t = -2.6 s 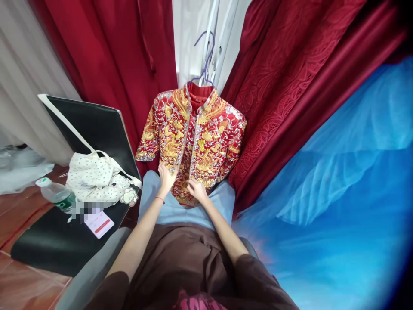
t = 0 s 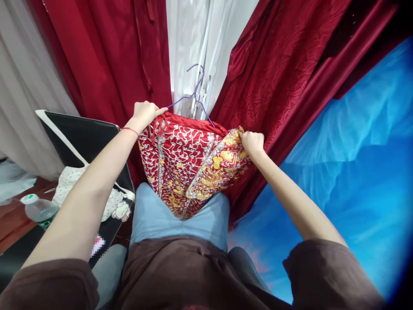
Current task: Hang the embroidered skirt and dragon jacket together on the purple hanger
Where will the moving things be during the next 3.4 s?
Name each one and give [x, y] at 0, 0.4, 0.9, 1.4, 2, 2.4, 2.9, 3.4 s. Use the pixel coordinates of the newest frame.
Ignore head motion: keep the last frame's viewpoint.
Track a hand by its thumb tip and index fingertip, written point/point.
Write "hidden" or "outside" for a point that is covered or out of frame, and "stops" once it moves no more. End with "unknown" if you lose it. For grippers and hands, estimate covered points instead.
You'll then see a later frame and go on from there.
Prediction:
red and gold dragon jacket: [225, 162] [210, 187] [194, 195] [187, 197] [179, 199] [176, 202] [175, 205] [174, 198]
red embroidered skirt: [179, 164] [184, 166] [190, 152] stops
left hand: [166, 109]/[157, 116] [169, 111]/[161, 115] [202, 200]/[198, 184] [177, 187]/[183, 185] [159, 190]/[162, 193] [155, 193]/[158, 195] [151, 190]/[156, 192] [150, 185]/[153, 185]
right hand: [239, 132]/[244, 138] [217, 170]/[220, 174] [196, 172]/[200, 180] [199, 171]/[197, 161] [198, 178]/[196, 177] [191, 182]/[190, 181] [189, 193]/[188, 203] [190, 179]/[192, 181]

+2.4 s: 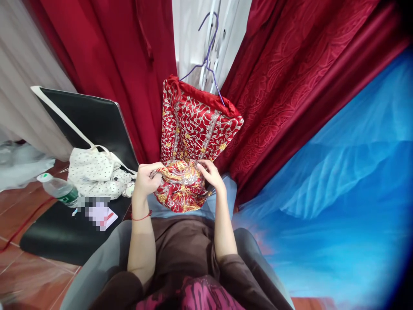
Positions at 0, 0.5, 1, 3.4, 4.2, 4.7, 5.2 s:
red and gold dragon jacket: [182, 184] [181, 187] [180, 180] [174, 132] [56, 47] [85, 114] [88, 119]
left hand: [160, 175]/[163, 177] [156, 172]/[161, 174] [154, 167]/[158, 167] unknown
right hand: [198, 165]/[196, 164] [195, 176]/[194, 185] [196, 162]/[199, 164] [178, 120]/[181, 117] [123, 100]/[113, 79] [127, 120]/[102, 102] [126, 126]/[111, 107]

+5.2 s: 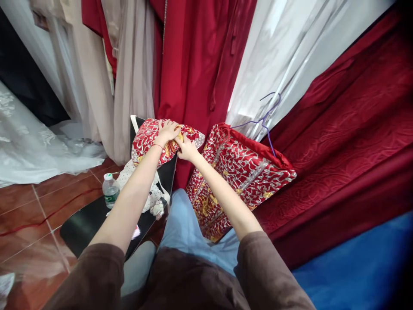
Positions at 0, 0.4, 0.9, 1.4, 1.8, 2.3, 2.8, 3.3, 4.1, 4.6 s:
red embroidered skirt: [234, 175] [235, 180] [233, 181] [234, 182] [235, 185] [240, 187] [237, 186] [240, 187] stops
left hand: [180, 126]/[180, 125] [179, 125]/[177, 124] [180, 126]/[179, 124] [237, 129]/[239, 118] [233, 129]/[230, 132] [239, 136]/[232, 135] [235, 137]/[232, 136] [235, 137]/[233, 136] [235, 137]/[232, 136] [233, 141]/[233, 140]
right hand: [181, 150]/[175, 134] [218, 146]/[219, 139] [228, 137]/[227, 137] [233, 155]/[230, 156] [230, 154]/[232, 160] [232, 161]/[225, 165] [240, 186]/[236, 189] [228, 164]/[226, 167] [227, 204]/[225, 208] [232, 164]/[233, 156]

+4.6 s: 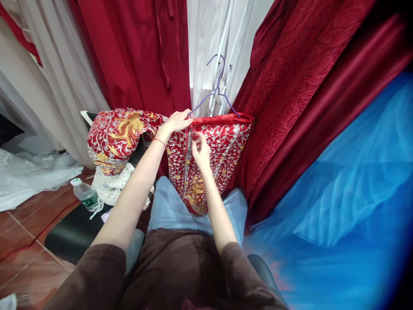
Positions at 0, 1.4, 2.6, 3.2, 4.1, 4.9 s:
left hand: [190, 119]/[192, 118] [189, 117]/[192, 117] [187, 128]/[193, 118] [188, 120]/[193, 118] [194, 120]/[192, 117] [194, 118]/[192, 117]
right hand: [193, 142]/[194, 135] [191, 131]/[190, 121] [178, 185]/[181, 174] [187, 149]/[189, 155] [189, 127]/[188, 132] [190, 125]/[190, 129]

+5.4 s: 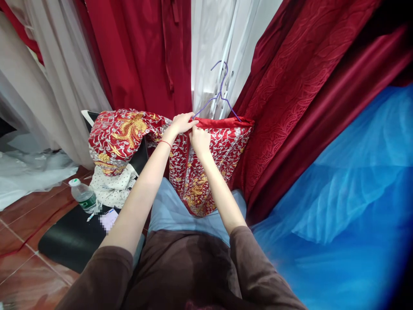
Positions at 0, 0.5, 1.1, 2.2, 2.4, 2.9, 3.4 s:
red embroidered skirt: [207, 164] [207, 163] [209, 163] [201, 162] [201, 163] [202, 167] [204, 175]
left hand: [197, 121]/[195, 120] [196, 120]/[195, 120] [193, 117]/[196, 122] [165, 122]/[169, 116] [165, 124]/[169, 123] [167, 139]/[166, 134] unknown
right hand: [193, 131]/[192, 131] [194, 144]/[190, 142] [191, 152]/[192, 153] [234, 134]/[234, 132] [234, 148]/[238, 138] [245, 149]/[245, 146] [231, 164]/[230, 161]

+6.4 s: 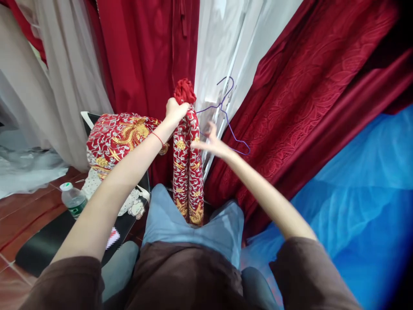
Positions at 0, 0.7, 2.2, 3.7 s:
red embroidered skirt: [187, 155] [150, 88] [134, 144] [189, 164]
left hand: [189, 105]/[187, 102] [94, 25]/[81, 4] [128, 133]/[128, 122] [198, 128]/[199, 130]
right hand: [189, 142]/[201, 118] [171, 96]/[172, 94] [137, 138]/[128, 122] [204, 141]/[209, 124]

